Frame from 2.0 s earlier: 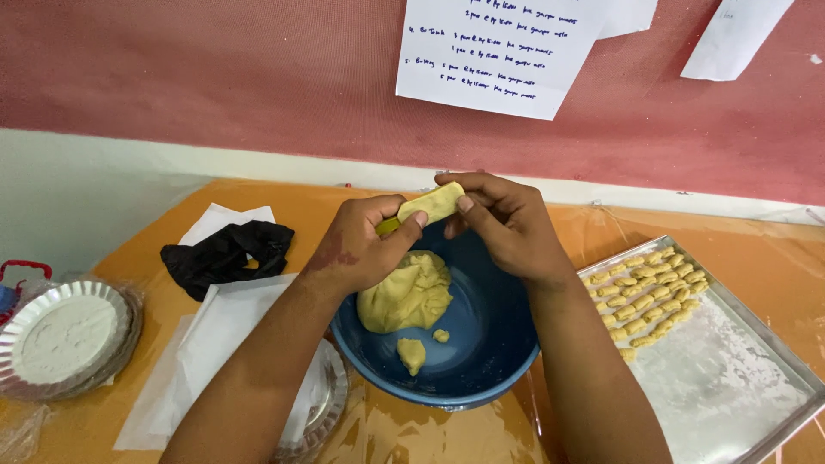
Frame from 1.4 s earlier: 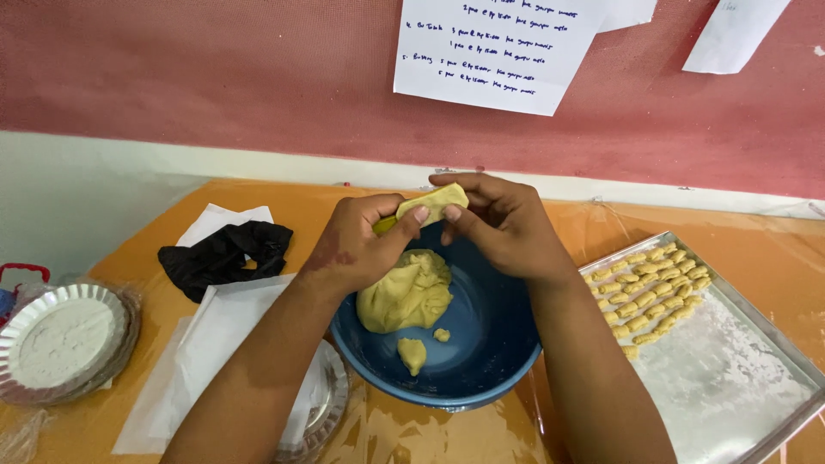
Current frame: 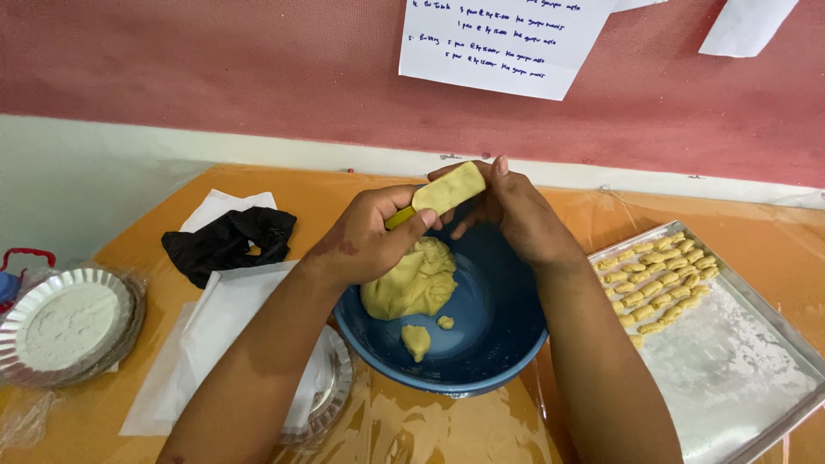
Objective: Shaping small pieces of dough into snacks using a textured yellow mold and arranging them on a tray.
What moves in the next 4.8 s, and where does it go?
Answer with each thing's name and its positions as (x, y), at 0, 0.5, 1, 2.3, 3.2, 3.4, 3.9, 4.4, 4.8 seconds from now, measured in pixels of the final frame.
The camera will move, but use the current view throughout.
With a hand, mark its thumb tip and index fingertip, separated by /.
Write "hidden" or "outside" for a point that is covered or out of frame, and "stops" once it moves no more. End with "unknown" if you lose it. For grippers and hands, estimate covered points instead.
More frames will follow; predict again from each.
yellow ridged mold paddle: (410, 210) (407, 204) (422, 192) (442, 207) (448, 205) (449, 205) (449, 200) (450, 196) (454, 195)
shaped dough piece: (449, 189) (441, 175) (433, 156) (451, 174) (463, 172) (461, 175) (464, 165) (469, 156) (491, 152)
left hand: (430, 217)/(430, 241) (420, 211)/(434, 222) (414, 200)/(448, 178) (432, 239)/(457, 201) (436, 244)/(462, 209) (439, 246)/(465, 210) (436, 244)/(460, 207) (438, 240)/(464, 208) (438, 236)/(467, 202)
right hand: (498, 155)/(428, 175) (509, 154)/(437, 173) (436, 217)/(438, 156) (460, 181)/(466, 125) (463, 177)/(477, 121) (482, 164)/(474, 127) (465, 166)/(469, 150) (462, 176)/(468, 141) (491, 160)/(487, 138)

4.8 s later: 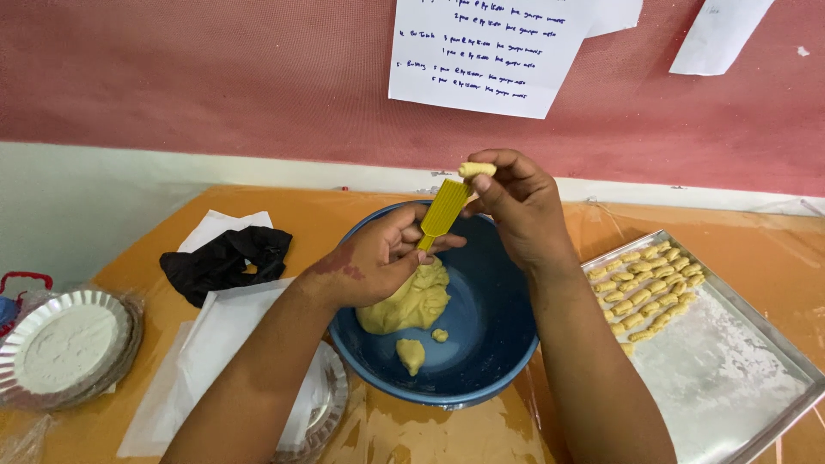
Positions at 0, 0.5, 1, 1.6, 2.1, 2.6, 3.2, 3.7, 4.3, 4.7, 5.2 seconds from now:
yellow ridged mold paddle: (443, 210) (427, 193) (426, 191) (431, 196) (432, 195) (415, 179) (418, 178) (415, 175) (423, 178) (421, 186) (409, 184)
shaped dough piece: (477, 169) (771, 107) (721, 236) (703, 289) (697, 291) hidden hidden hidden hidden hidden hidden
teardrop-shaped dough lump: (410, 354) (410, 354) (410, 354) (410, 354) (410, 354) (410, 354) (410, 354) (410, 354) (407, 355) (413, 304) (424, 221)
left hand: (429, 249)/(456, 216) (426, 239)/(435, 206) (426, 234)/(433, 203) (428, 239)/(438, 213) (427, 241)/(439, 213) (414, 210)/(423, 203) (402, 209)/(417, 198) (401, 208)/(416, 196) (404, 211)/(420, 200) (415, 217)/(416, 203) (421, 208)/(417, 201)
right hand: (477, 177)/(473, 156) (793, 108)/(798, 63) (713, 243)/(714, 228) (710, 300)/(698, 284) (716, 299)/(697, 288) (603, 270)/(604, 242) (439, 325)/(444, 331) (445, 230)/(455, 251) (420, 370)/(408, 345) (434, 292)/(411, 285) (424, 241)/(417, 202)

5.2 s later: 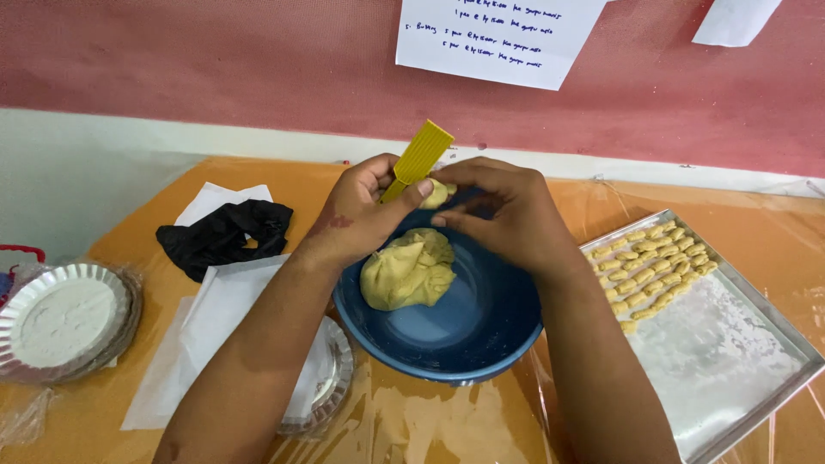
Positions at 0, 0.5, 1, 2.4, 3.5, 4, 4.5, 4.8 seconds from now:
yellow ridged mold paddle: (420, 156) (424, 168) (424, 171) (419, 154) (425, 156) (411, 154) (433, 193) (423, 195)
small dough piece: hidden hidden hidden (476, 180) hidden (454, 197) (460, 182) (450, 197)
teardrop-shaped dough lump: (436, 195) (421, 195) (419, 199) (436, 183) (461, 315) stops
left hand: (433, 181)/(428, 174) (431, 194)/(428, 187) (437, 191)/(434, 195) (440, 182)/(431, 172) (399, 172)/(419, 176) (397, 176)/(414, 169) (423, 207)/(438, 200) (438, 196)/(434, 209)
right hand: (435, 216)/(429, 175) (445, 202)/(434, 184) (445, 201)/(436, 189) (464, 192)/(446, 169) (443, 208)/(422, 213) (441, 208)/(430, 195) (456, 191)/(455, 167) (437, 213)/(444, 179)

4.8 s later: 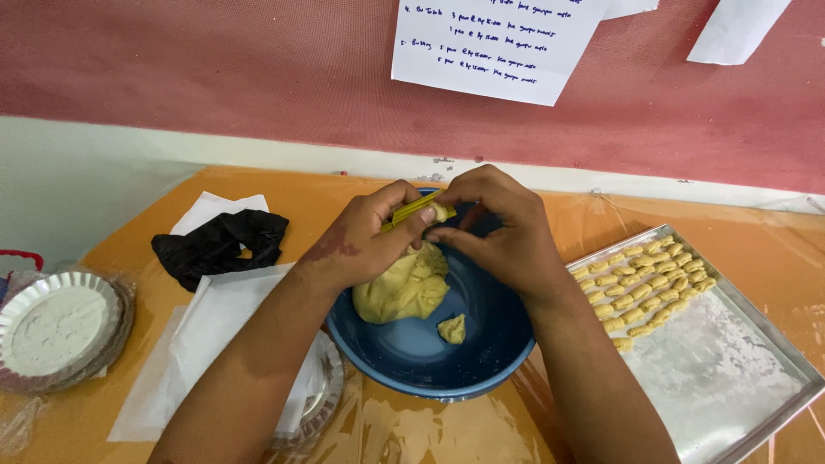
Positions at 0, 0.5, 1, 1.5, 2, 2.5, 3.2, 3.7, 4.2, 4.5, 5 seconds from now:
yellow ridged mold paddle: (415, 209) (412, 215) (412, 219) (412, 223) (408, 218) (407, 221) (411, 231) (410, 227) (408, 225) stops
small dough piece: (441, 211) (433, 210) (436, 218) (438, 222) (434, 208) (432, 212) (435, 224) (435, 227) (435, 218) (431, 209) (432, 206)
left hand: (429, 210)/(426, 223) (433, 213)/(426, 225) (431, 221)/(423, 235) (433, 224)/(422, 240) (427, 219)/(420, 230) (433, 220)/(419, 234) (434, 227)/(425, 245) (432, 221)/(416, 249) (431, 224)/(420, 244) (436, 217)/(429, 232) (427, 217)/(425, 231)
right hand: (428, 227)/(435, 194) (445, 211)/(439, 201) (447, 209)/(434, 199) (442, 215)/(436, 211) (442, 210)/(431, 205) (437, 220)/(428, 212) (444, 213)/(437, 217) (442, 212)/(437, 220) (445, 206)/(433, 210) (441, 214)/(429, 208) (441, 214)/(430, 196)

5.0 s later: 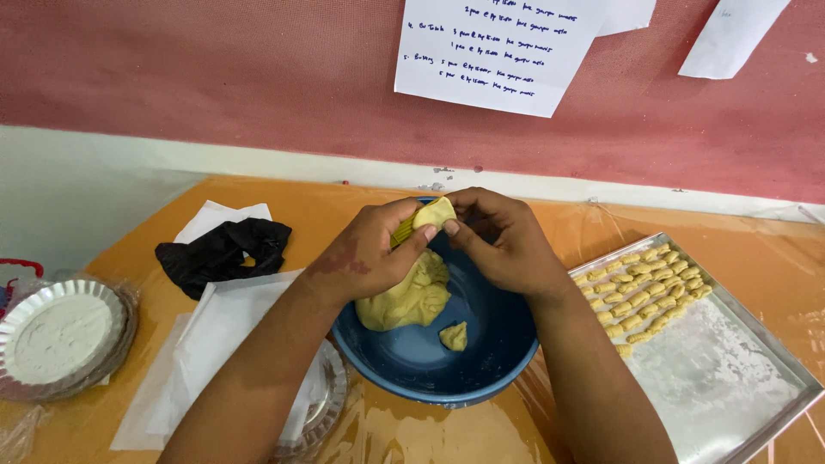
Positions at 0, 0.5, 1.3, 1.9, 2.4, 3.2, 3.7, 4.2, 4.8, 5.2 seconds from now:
yellow ridged mold paddle: (407, 228) (413, 232) (408, 226) (410, 229) (413, 221) (408, 229) (411, 221) (421, 219) (415, 231) (429, 224)
small dough piece: (434, 214) (439, 233) (439, 217) (439, 215) (440, 213) (437, 219) (437, 217) (442, 219) (442, 229) (444, 220)
left hand: (430, 225)/(427, 239) (425, 222)/(421, 257) (426, 223)/(422, 246) (430, 234)/(428, 241) (430, 227)/(421, 253) (426, 229)/(420, 253) (430, 224)/(420, 258) (422, 217)/(429, 248) (431, 231)/(424, 261) (424, 220)/(416, 257)
right hand: (444, 222)/(432, 204) (449, 220)/(440, 221) (461, 212)/(441, 199) (446, 226)/(440, 193) (451, 219)/(445, 190) (446, 222)/(443, 200) (456, 214)/(449, 196) (461, 208)/(449, 196) (444, 221)/(437, 218) (459, 209)/(442, 198)

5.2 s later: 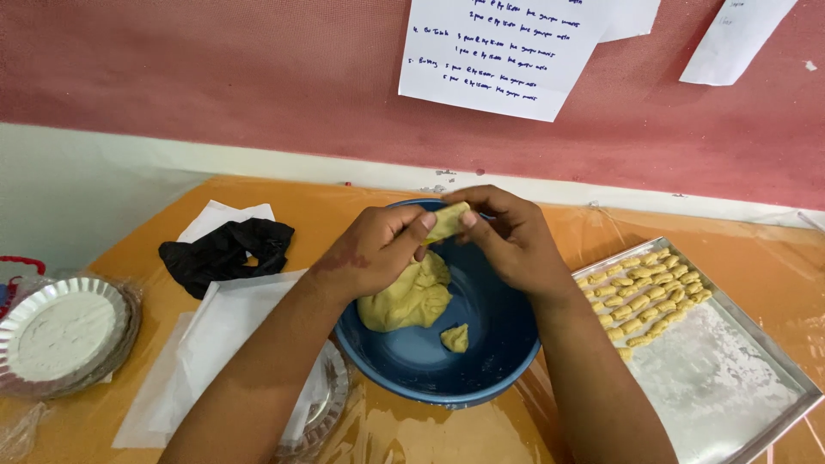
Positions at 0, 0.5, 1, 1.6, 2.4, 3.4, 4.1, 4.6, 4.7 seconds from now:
yellow ridged mold paddle: (432, 226) (425, 233) (416, 229) (418, 226) (423, 221) (423, 229) (405, 228) (428, 221) (430, 228)
left hand: (427, 222)/(419, 258) (422, 210)/(419, 247) (437, 234)/(435, 237) (435, 228)/(437, 239) (423, 230)/(434, 246) (422, 224)/(420, 258) (431, 223)/(430, 235) (424, 225)/(426, 254) (420, 226)/(419, 254)
right hand: (463, 212)/(446, 200) (448, 236)/(446, 190) (441, 228)/(443, 198) (448, 223)/(445, 195) (448, 224)/(447, 198) (444, 230)/(441, 205) (463, 212)/(451, 189) (479, 202)/(455, 190) (478, 205)/(457, 189)

